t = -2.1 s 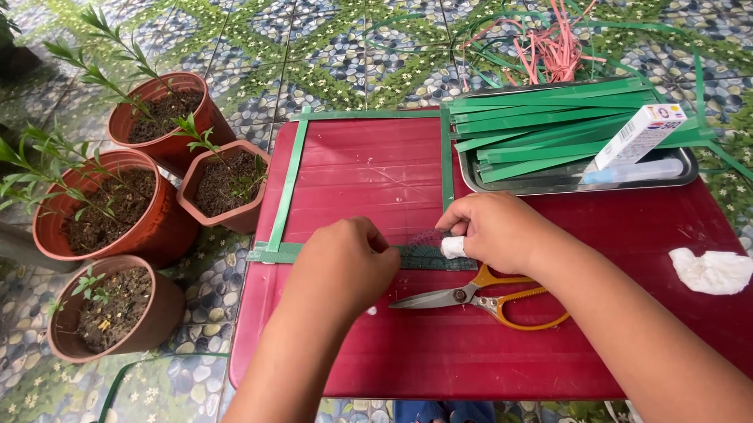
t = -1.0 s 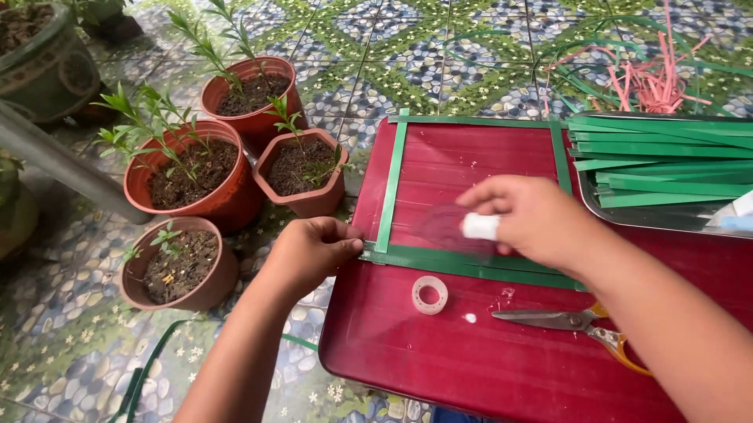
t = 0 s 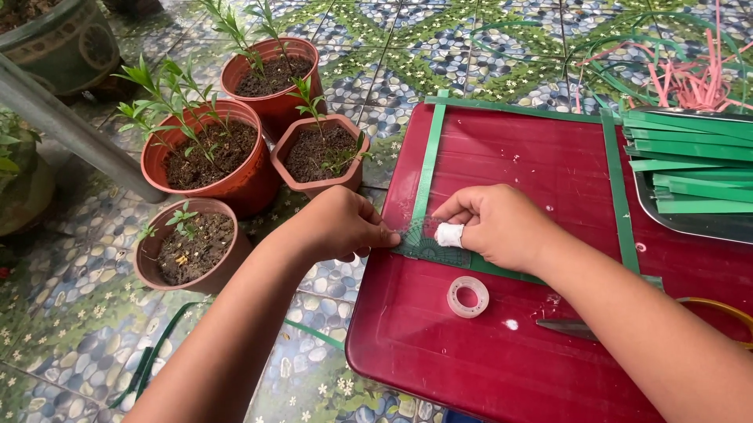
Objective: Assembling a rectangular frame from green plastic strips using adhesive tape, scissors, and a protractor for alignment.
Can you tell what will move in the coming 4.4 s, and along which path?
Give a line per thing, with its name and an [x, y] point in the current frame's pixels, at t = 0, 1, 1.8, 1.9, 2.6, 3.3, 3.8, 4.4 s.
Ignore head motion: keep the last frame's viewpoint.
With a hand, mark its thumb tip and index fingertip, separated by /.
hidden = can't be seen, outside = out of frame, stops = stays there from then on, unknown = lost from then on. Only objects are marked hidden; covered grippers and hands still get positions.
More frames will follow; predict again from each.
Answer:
green plastic strip frame: [524, 186] [525, 185] [525, 186] [523, 186] [526, 184] [531, 188] [535, 188] [545, 189]
left hand: [396, 239]/[383, 240] [396, 244]/[383, 242] [394, 244]/[382, 242] [393, 244]/[382, 242] [393, 239]/[381, 242] [453, 265]/[424, 249] [465, 253]/[439, 249] [479, 262]/[434, 239]
right hand: [446, 242]/[437, 219] [444, 244]/[434, 220] [448, 255]/[437, 222] [447, 255]/[437, 222] [447, 257]/[436, 223] [452, 255]/[434, 224] [457, 243]/[437, 228] [459, 228]/[440, 216]

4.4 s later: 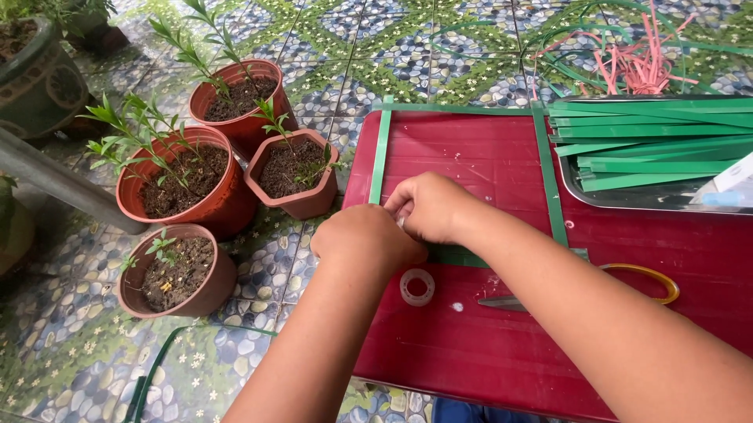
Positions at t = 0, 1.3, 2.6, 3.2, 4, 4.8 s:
left hand: [413, 252]/[379, 236] [339, 238]/[334, 242] [345, 237]/[335, 243] [405, 258]/[381, 260] [401, 248]/[384, 239] [405, 244]/[386, 235]
right hand: [403, 224]/[388, 215] [397, 240]/[388, 216] [404, 241]/[385, 219] [403, 241]/[387, 221] [406, 235]/[388, 225] [406, 231]/[386, 225]

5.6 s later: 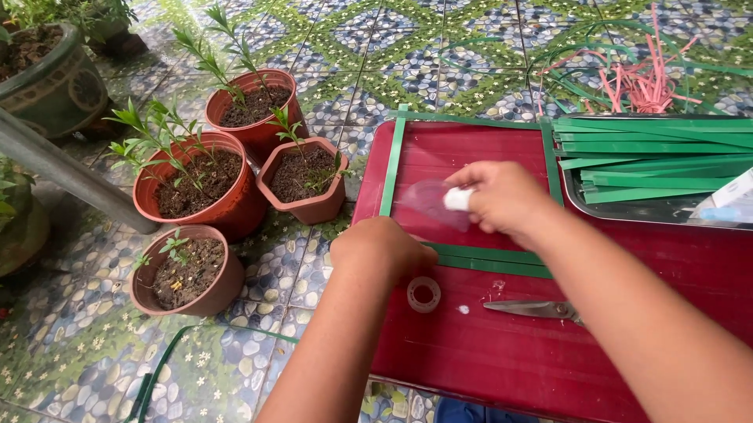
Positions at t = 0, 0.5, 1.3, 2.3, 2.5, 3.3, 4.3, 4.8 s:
green plastic strip frame: [473, 188] [477, 189] [473, 187] [318, 50] [445, 91] [462, 136] [448, 127] [443, 128]
clear plastic protractor: [432, 207] [476, 245] [502, 253] outside [699, 281] [657, 295] [665, 303] [657, 298]
left hand: [433, 259]/[395, 248] [420, 269]/[406, 279] [390, 226]/[342, 223] [616, 284]/[602, 257] [635, 312]/[635, 290] [641, 336]/[617, 290] [624, 336]/[612, 289] [631, 335]/[615, 283]
right hand: [464, 206]/[455, 187] [504, 242]/[484, 229] [526, 246]/[514, 238] outside [701, 334]/[701, 303] [658, 326]/[647, 311] [653, 332]/[630, 309] [645, 327]/[625, 312]

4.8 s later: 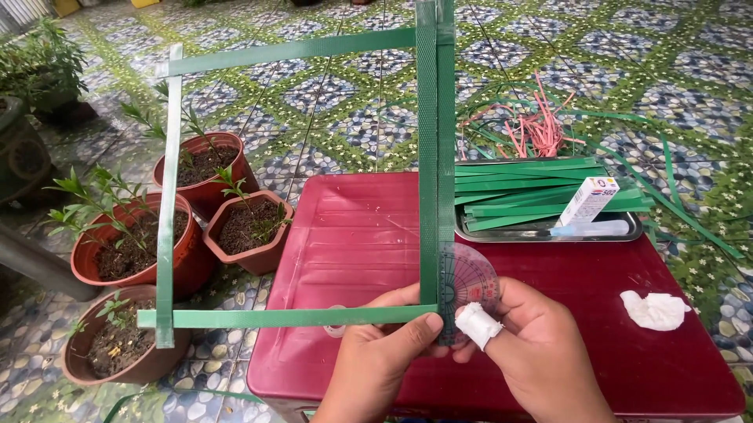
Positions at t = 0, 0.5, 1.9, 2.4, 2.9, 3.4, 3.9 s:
clear plastic protractor: [467, 293] [467, 292] [469, 296] [480, 300] [475, 297] [476, 297] [487, 296]
left hand: [439, 319]/[443, 286] [440, 318]/[449, 287] [444, 319]/[455, 297] [458, 319]/[455, 294] [449, 320]/[449, 294] [452, 320]/[451, 293] [435, 338]/[427, 352]
right hand: [461, 315]/[450, 306] [459, 314]/[449, 307] [452, 312]/[439, 284] [452, 315]/[444, 293] [445, 311]/[442, 302] [448, 311]/[452, 313] [459, 312]/[465, 308]

